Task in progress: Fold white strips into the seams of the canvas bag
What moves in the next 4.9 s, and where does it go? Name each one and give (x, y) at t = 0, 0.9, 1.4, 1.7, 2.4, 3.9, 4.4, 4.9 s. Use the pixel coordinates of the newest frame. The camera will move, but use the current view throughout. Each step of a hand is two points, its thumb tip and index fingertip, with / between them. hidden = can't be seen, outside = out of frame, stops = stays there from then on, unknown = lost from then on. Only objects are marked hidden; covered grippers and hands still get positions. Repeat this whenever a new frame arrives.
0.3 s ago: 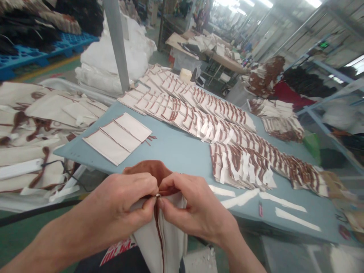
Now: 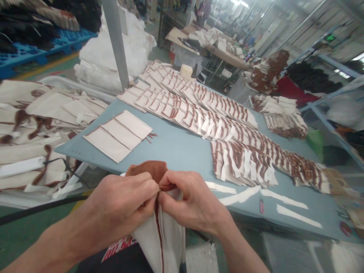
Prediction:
cream canvas bag with brown lining: (160, 226) (170, 232) (166, 228) (163, 227) (164, 221) (169, 238) (179, 219) (168, 218)
left hand: (148, 190)/(144, 207) (141, 203)/(164, 202) (145, 205)/(161, 200) (157, 200)/(150, 218) (154, 203)/(144, 221) (145, 225)/(123, 253) (158, 191)/(162, 191) (161, 190)/(163, 201)
right hand: (163, 196)/(166, 200) (164, 201)/(168, 200) (166, 211)/(174, 213) (168, 208)/(170, 216) (168, 202)/(172, 220) (188, 229)/(186, 204) (193, 228)/(200, 207) (163, 209)/(180, 200)

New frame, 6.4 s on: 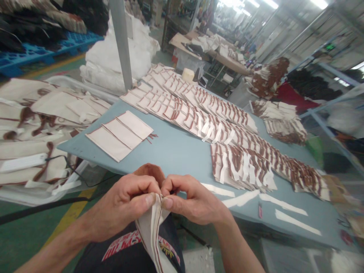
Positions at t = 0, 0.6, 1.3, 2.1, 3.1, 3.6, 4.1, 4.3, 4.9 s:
cream canvas bag with brown lining: (152, 217) (155, 218) (160, 218) (160, 217) (157, 211) (158, 213) (149, 199) (145, 197) (155, 212)
left hand: (155, 198)/(145, 212) (158, 200)/(145, 211) (157, 206)/(146, 215) (154, 204)/(149, 208) (153, 198)/(151, 210) (155, 200)/(150, 208) (152, 198)/(154, 204) (150, 197)/(151, 202) (152, 200)/(153, 207)
right hand: (153, 215)/(171, 206) (156, 204)/(167, 205) (168, 205)/(171, 211) (167, 199)/(169, 204) (162, 203)/(165, 208) (158, 202)/(164, 205) (163, 200)/(161, 203) (160, 197)/(158, 200) (159, 196)/(156, 201)

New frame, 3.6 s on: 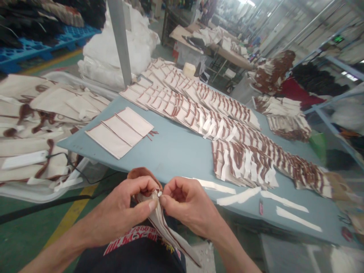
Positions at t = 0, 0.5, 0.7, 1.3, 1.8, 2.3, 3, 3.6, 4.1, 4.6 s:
cream canvas bag with brown lining: (158, 212) (149, 197) (145, 196) (156, 211) (150, 210) (152, 210) (154, 208) (155, 203) (149, 181) (150, 190)
left hand: (155, 199)/(150, 207) (152, 197)/(154, 203) (150, 195)/(151, 200) (153, 198)/(153, 205) (149, 193)/(148, 201) (150, 196)/(150, 206) (153, 192)/(153, 203) (154, 183)/(151, 194) (158, 180)/(159, 186) (155, 182)/(156, 188)
right hand: (158, 201)/(164, 204) (164, 199)/(161, 201) (161, 196)/(158, 198) (159, 195)/(156, 200) (160, 192)/(156, 196) (159, 195)/(157, 202) (161, 192)/(160, 197) (164, 187)/(159, 191) (161, 182)/(162, 182) (166, 198)/(159, 190)

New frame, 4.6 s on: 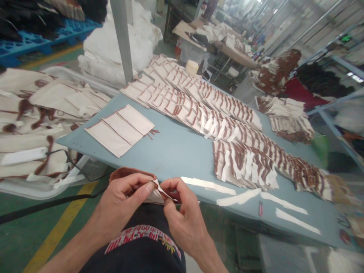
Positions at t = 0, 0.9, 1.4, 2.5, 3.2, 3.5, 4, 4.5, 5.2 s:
cream canvas bag with brown lining: (150, 193) (155, 193) (155, 191) (155, 198) (143, 223) (144, 219) (144, 204) (146, 225) (150, 228)
left hand: (155, 184)/(156, 191) (157, 193)/(158, 190) (157, 189)/(158, 189) (158, 192)/(158, 197) (155, 201)/(144, 223) (158, 194)/(155, 212) (142, 204)/(139, 218) (139, 206)/(139, 220) (146, 205)/(138, 223)
right hand: (166, 201)/(159, 193) (164, 201)/(166, 202) (166, 193)/(165, 196) (168, 203)/(165, 203) (152, 225)/(161, 234) (151, 226)/(159, 239) (146, 217)/(154, 229) (149, 203)/(144, 209) (163, 198)/(159, 216)

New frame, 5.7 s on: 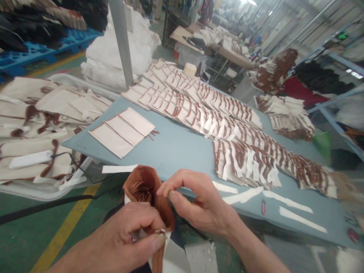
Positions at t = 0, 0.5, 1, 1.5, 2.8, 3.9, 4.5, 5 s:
cream canvas bag with brown lining: (155, 224) (153, 228) (155, 223) (153, 217) (147, 214) (143, 222) (156, 226) (158, 218)
left hand: (155, 233)/(147, 247) (146, 217)/(140, 231) (147, 210)/(138, 226) (143, 206)/(132, 225) (131, 207)/(144, 208) (140, 206)/(132, 222) (152, 195)/(137, 217) (163, 192)/(141, 210)
right hand: (172, 190)/(166, 199) (158, 210)/(156, 221) (165, 198)/(161, 211) (160, 199)/(155, 205) (149, 204)/(153, 210) (147, 218)/(152, 222) (159, 212)/(163, 223) (165, 203)/(169, 212)

